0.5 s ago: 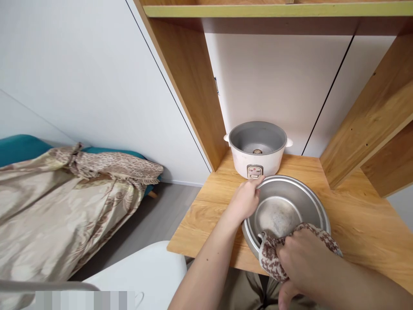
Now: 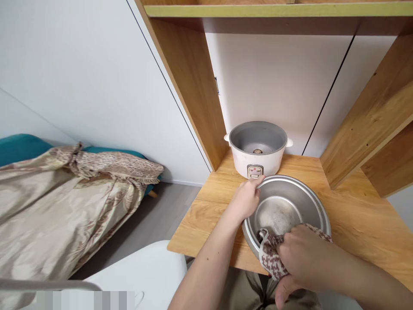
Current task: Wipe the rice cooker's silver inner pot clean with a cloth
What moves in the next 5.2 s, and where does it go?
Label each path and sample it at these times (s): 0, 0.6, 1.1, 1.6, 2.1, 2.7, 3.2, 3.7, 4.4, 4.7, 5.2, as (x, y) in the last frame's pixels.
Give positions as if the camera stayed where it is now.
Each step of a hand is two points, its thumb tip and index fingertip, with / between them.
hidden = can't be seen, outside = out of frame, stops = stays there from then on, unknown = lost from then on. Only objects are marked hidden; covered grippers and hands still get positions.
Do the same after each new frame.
right hand: outside/(293, 268) (265, 306)/(288, 268) (261, 298)/(288, 269) (262, 286)/(283, 268) (261, 287)/(283, 267) (262, 292)/(279, 262) (262, 294)/(283, 265) (261, 293)/(280, 267) (260, 291)/(284, 269) (259, 290)/(279, 267) (259, 291)/(278, 266)

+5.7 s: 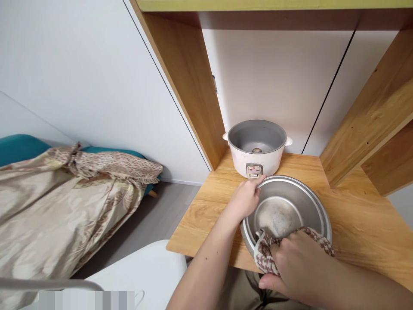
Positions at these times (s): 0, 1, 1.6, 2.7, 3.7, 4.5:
brown and white patterned cloth: (267, 251) (267, 251) (262, 244) stops
right hand: (256, 287)/(278, 264) (263, 301)/(277, 266) (255, 274)/(271, 260) (254, 284)/(273, 261) (256, 286)/(273, 268) (256, 284)/(273, 267)

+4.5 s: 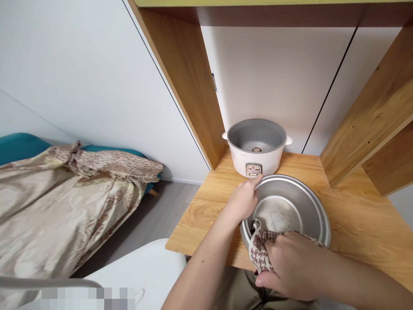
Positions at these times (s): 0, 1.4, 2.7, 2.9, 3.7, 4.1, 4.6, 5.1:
right hand: (254, 284)/(271, 267) (254, 287)/(275, 269) (254, 286)/(273, 262) (255, 286)/(274, 268) (254, 291)/(271, 264) (255, 291)/(273, 269) (256, 295)/(273, 268) (254, 287)/(273, 267)

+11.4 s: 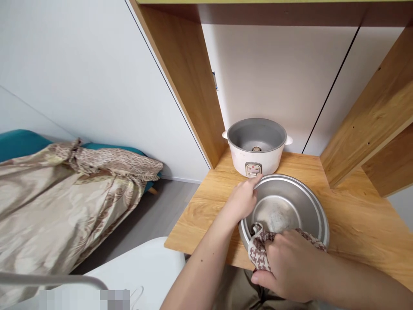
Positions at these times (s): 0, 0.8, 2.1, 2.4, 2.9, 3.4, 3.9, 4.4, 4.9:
right hand: (251, 279)/(272, 267) (253, 287)/(275, 266) (258, 282)/(273, 267) (255, 285)/(274, 265) (256, 287)/(269, 264) (255, 286)/(274, 266) (256, 290)/(273, 264) (256, 284)/(269, 265) (254, 285)/(272, 260)

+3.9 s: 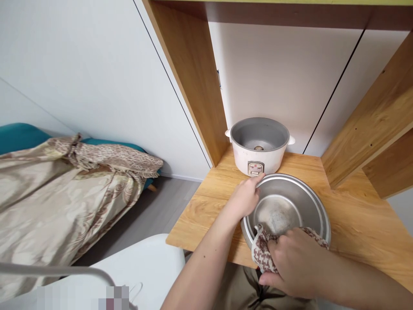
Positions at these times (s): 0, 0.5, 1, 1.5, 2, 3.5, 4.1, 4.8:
right hand: (258, 287)/(275, 262) (258, 281)/(271, 263) (256, 282)/(273, 258) (257, 285)/(274, 261) (256, 283)/(276, 264) (255, 278)/(275, 264) stops

